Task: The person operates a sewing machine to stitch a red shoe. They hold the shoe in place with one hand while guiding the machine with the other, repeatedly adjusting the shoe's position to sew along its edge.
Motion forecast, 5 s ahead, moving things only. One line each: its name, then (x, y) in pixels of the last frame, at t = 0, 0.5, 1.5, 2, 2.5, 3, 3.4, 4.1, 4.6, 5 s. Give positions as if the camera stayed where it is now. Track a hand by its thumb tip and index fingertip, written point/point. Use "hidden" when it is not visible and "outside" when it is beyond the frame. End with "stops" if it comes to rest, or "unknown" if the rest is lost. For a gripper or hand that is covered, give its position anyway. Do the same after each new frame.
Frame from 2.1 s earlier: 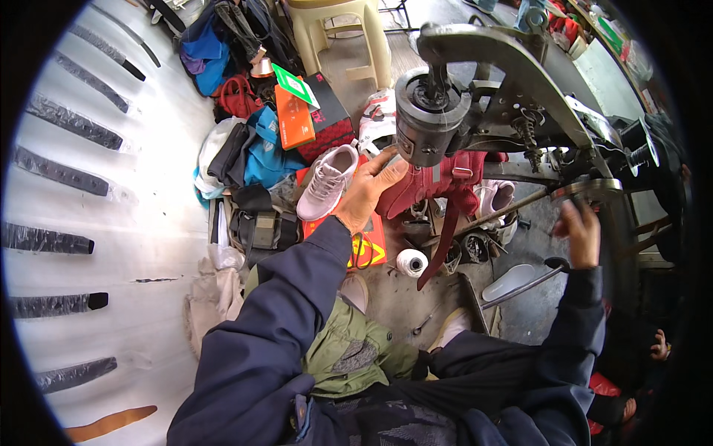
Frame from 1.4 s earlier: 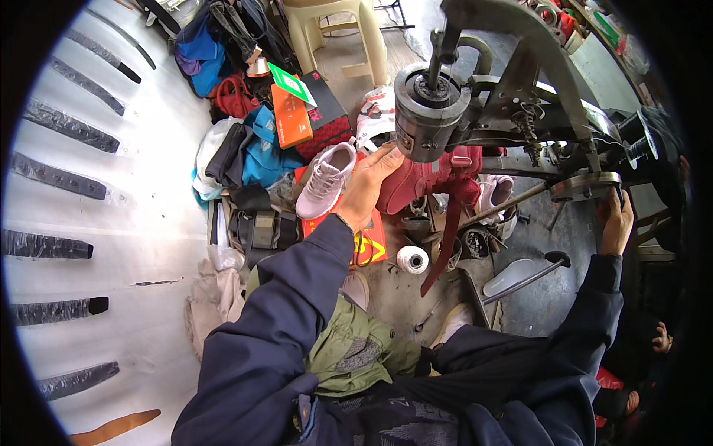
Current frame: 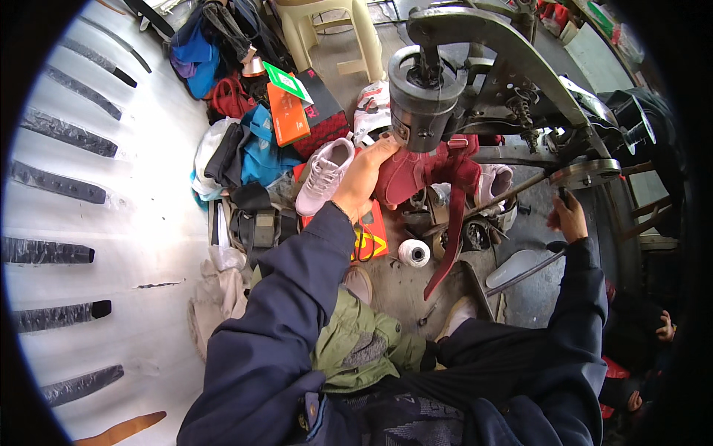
red shoe with long strap: (429, 169) (427, 171) (426, 176) (424, 179) (419, 181) (421, 179) (422, 179) (432, 171) stops
left hand: (393, 139)/(408, 147) (392, 141)/(405, 153) (391, 147)/(407, 156) (387, 154)/(393, 161) (386, 160)/(397, 158) (393, 154)/(407, 155) (399, 146)/(416, 144) (419, 166)/(412, 157) (427, 176)/(418, 147) (429, 176)/(415, 155)
right hand: (555, 198)/(554, 198) (592, 189)/(592, 188) (442, 184)/(444, 180) (438, 202)/(427, 181) (439, 200)/(419, 182) (435, 183)/(429, 177) (426, 188)/(426, 176) (427, 187)/(424, 184) (490, 167)/(494, 158) (450, 152)/(456, 142)

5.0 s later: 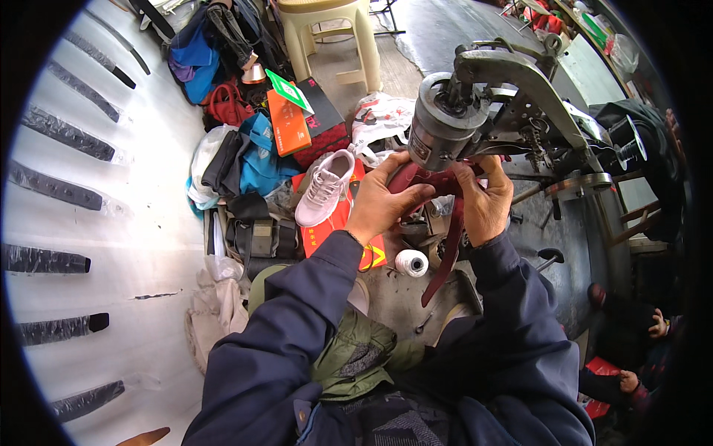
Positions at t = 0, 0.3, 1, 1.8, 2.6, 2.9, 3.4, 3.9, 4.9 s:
left hand: (435, 190)/(421, 170) (434, 189)/(423, 167) (427, 190)/(416, 170) (427, 185)/(417, 163) (430, 182)/(418, 163) (429, 181)/(417, 161) (427, 180)/(413, 159) (418, 184)/(412, 147) (406, 172)/(406, 155)
right hand: (455, 168)/(461, 159) (491, 180)/(494, 169) (544, 202)/(546, 202) (574, 194)/(568, 192) (591, 194)/(593, 193) (554, 199)/(551, 200) (542, 206)/(541, 201) (560, 206)/(561, 202) (597, 194)/(599, 188)

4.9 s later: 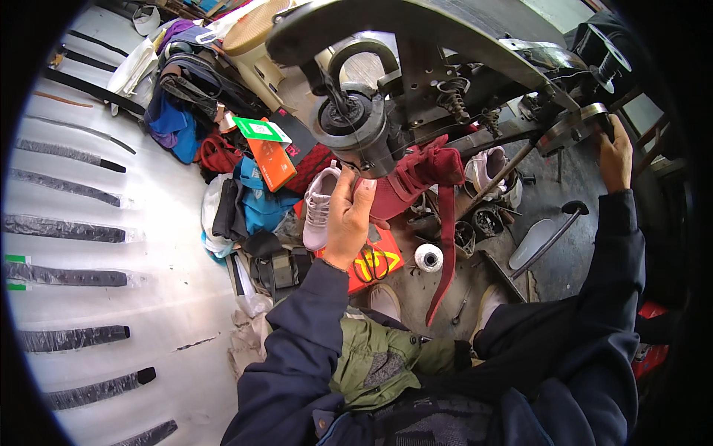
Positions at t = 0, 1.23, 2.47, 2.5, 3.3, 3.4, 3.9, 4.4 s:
left hand: (372, 180)/(373, 161) (369, 172)/(376, 168) (371, 166)/(376, 165) (371, 165)/(376, 163) (369, 171)/(373, 170) (365, 168)/(369, 172) (383, 185)/(378, 170) (389, 179)/(385, 169)
right hand: (599, 130)/(599, 123) (591, 128)/(588, 122) (589, 129)/(587, 128) (599, 123)/(598, 121) (586, 146)/(589, 136) (555, 163)/(560, 153) (539, 165)/(544, 157) (552, 153)/(553, 153)

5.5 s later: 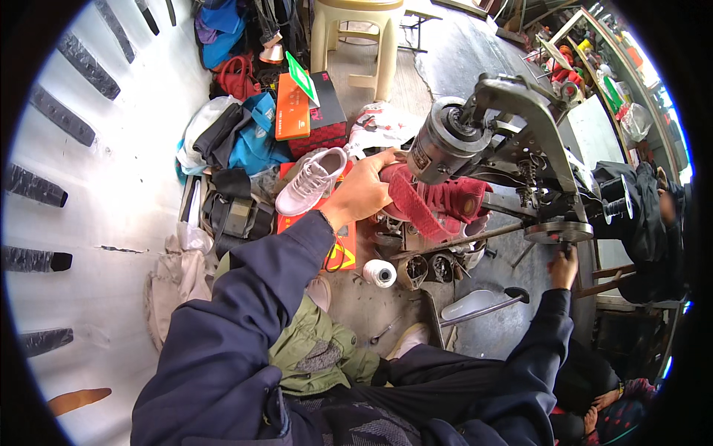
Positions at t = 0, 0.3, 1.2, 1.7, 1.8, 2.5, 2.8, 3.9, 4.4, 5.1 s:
left hand: (407, 189)/(415, 165) (405, 188)/(414, 166) (401, 184)/(408, 162) (408, 185)/(418, 163) (409, 185)/(420, 162) (410, 186)/(404, 154) (413, 187)/(412, 160) (410, 202)/(400, 144) (442, 229)/(448, 160) (428, 211)/(415, 159)
right hand: (559, 249)/(559, 248) (528, 243)/(528, 246) (499, 247)/(509, 224) (470, 239)/(470, 244) (476, 226)/(470, 237) (453, 231)/(452, 253) (488, 201)/(480, 224) (518, 188)/(506, 206) (542, 228)/(534, 246) (531, 241)/(531, 247)

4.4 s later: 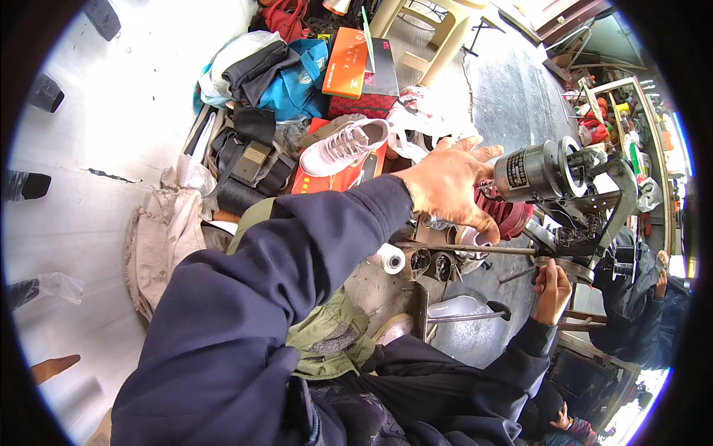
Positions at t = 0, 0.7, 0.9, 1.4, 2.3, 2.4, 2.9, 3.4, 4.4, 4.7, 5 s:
red shoe with long strap: (499, 212) (490, 208) (490, 208) (490, 210) (482, 206) stops
sewing machine hand crank wheel: (565, 268) (564, 268) (563, 268) (561, 267) (582, 273) (582, 273) (582, 273) (582, 273) (564, 268) stops
left hand: (488, 239)/(510, 177) (479, 217)/(475, 161) (477, 219)/(480, 168) (482, 190)/(469, 160) (467, 175)/(470, 169) (466, 175)/(468, 169) (467, 176)/(471, 168) (463, 168)/(463, 162) (466, 175)/(475, 168) (466, 180)/(474, 167) (465, 181)/(475, 165)
right hand: (554, 261)/(542, 274) (535, 267)/(532, 272) (578, 277)/(575, 279) (527, 268)/(524, 273) (623, 274)/(632, 263) (612, 269)/(624, 251) (609, 272)/(608, 271) (580, 296)/(592, 292) (552, 269)/(548, 275) (570, 286)/(570, 284) (544, 270)/(539, 275)

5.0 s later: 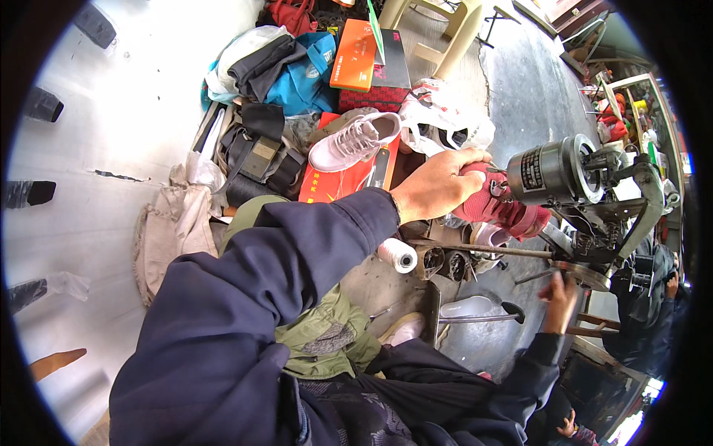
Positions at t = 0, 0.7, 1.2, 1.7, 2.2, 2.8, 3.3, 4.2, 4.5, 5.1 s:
left hand: (478, 180)/(489, 162) (477, 185)/(491, 164) (476, 190)/(491, 169) (475, 192)/(491, 168) (474, 195)/(491, 169) (484, 186)/(490, 174) (474, 182)/(484, 165) stops
right hand: (559, 274)/(555, 280) (584, 281)/(578, 287) (554, 276)/(550, 278) (550, 277)/(549, 280) (580, 287)/(578, 288) (543, 271)/(541, 276) (572, 269)/(548, 261) (605, 237)/(591, 233) (608, 239)/(592, 232) (592, 251)/(560, 247)

